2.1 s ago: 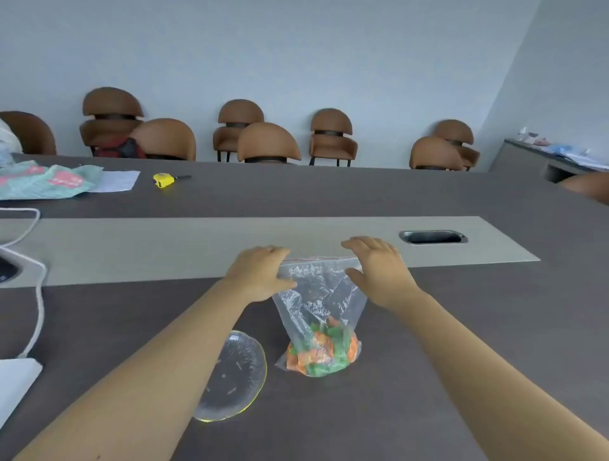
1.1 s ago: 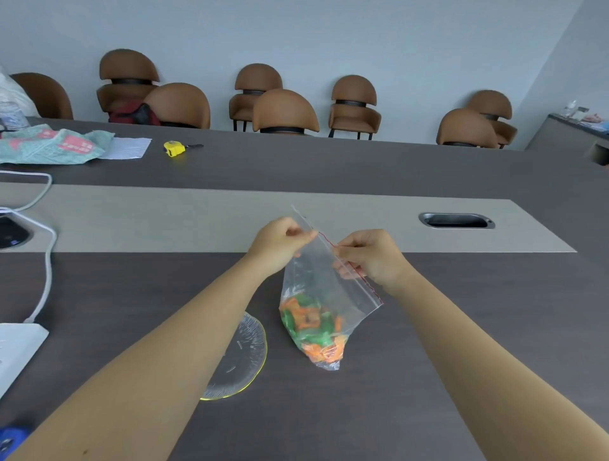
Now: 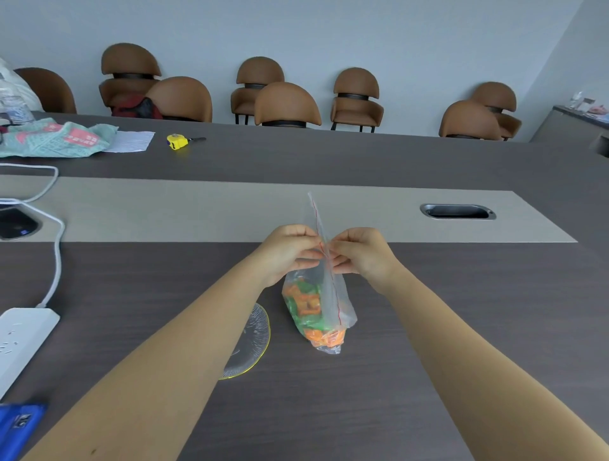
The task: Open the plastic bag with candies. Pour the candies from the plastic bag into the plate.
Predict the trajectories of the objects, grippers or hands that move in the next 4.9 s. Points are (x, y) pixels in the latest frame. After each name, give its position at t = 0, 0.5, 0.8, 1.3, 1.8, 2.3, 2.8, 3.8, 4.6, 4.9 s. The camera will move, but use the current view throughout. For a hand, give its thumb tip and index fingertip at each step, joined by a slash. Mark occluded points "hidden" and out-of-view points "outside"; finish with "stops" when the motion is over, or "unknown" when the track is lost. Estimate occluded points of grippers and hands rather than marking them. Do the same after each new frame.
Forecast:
clear plastic zip bag: (320, 288) (305, 273) (299, 267) (296, 288) (286, 309) (274, 338) (220, 378) (215, 360) (204, 344) (202, 333)
bunch of orange and green candies: (315, 314) (301, 314) (294, 314) (288, 335) (279, 361) (264, 413) (221, 443) (219, 393) (207, 373) (202, 352)
left hand: (319, 239)/(322, 243) (246, 211)/(249, 212) (287, 272)/(281, 242) (279, 264)/(282, 280) (265, 307)/(265, 295) (249, 340)/(259, 347) (195, 373)/(202, 388) (197, 408)/(202, 385) (178, 408)/(194, 351) (178, 379)/(186, 329)
right hand: (327, 243)/(327, 251) (369, 219)/(374, 222) (351, 218)/(354, 217) (323, 227)/(330, 224) (307, 304)/(318, 314) (298, 309)/(301, 323) (237, 408)/(244, 394) (226, 392)/(242, 378) (233, 378)/(233, 352) (235, 351)/(233, 340)

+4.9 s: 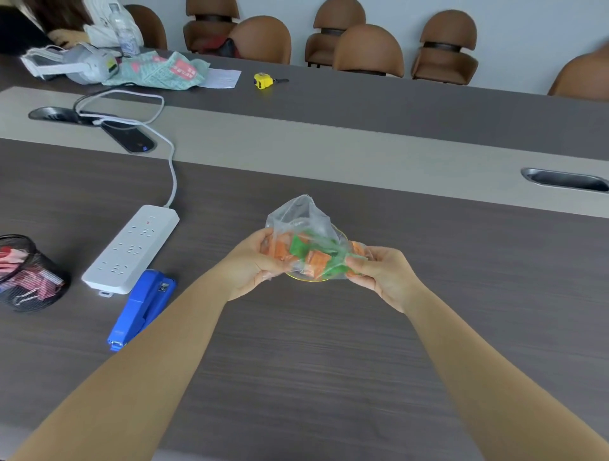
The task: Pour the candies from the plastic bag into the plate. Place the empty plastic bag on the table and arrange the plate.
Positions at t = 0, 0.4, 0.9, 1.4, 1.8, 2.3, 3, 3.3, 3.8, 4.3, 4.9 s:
clear plastic zip bag: (310, 241) (319, 250) (314, 240) (317, 237) (317, 234) (317, 226) (331, 223) (328, 224) (330, 211) (362, 197) (448, 304)
bunch of orange and green candies: (312, 257) (323, 262) (314, 251) (315, 247) (314, 244) (309, 244) (318, 251) stops
left hand: (294, 273)/(295, 237) (306, 284)/(296, 243) (295, 270)/(289, 226) (297, 245)/(296, 216) (292, 232)/(289, 213) (292, 211)/(294, 202) (308, 207)/(309, 197) (304, 199)/(302, 194) (303, 181)/(297, 159) (346, 188)/(345, 155) (435, 373)/(423, 325)
right hand: (343, 260)/(337, 253) (352, 267)/(347, 252) (353, 250)/(344, 251) (358, 239)/(348, 234) (360, 222)/(359, 227) (361, 203)/(379, 206) (378, 198)/(379, 183) (372, 195)/(383, 194) (376, 182)/(380, 157) (416, 195)/(418, 167) (499, 376)/(489, 347)

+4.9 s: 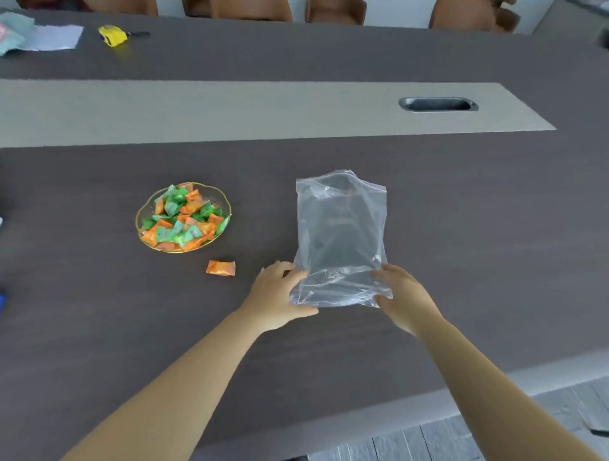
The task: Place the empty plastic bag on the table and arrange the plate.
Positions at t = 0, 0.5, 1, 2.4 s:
clear plastic zip bag: (341, 240) (377, 229) stops
gold-rimmed glass plate: (184, 218) (184, 218) (184, 218) (208, 160)
bunch of orange and green candies: (183, 221) (183, 221) (183, 221) (208, 161)
single orange wrapped candy: (221, 268) (201, 266) (180, 264) (184, 151)
left hand: (319, 308)/(309, 266) (260, 279)/(253, 239) (176, 282)/(173, 281) (197, 183)/(170, 153)
right hand: (376, 292)/(369, 270) (354, 272)/(357, 236) (249, 240)/(254, 219) (225, 181)/(246, 159)

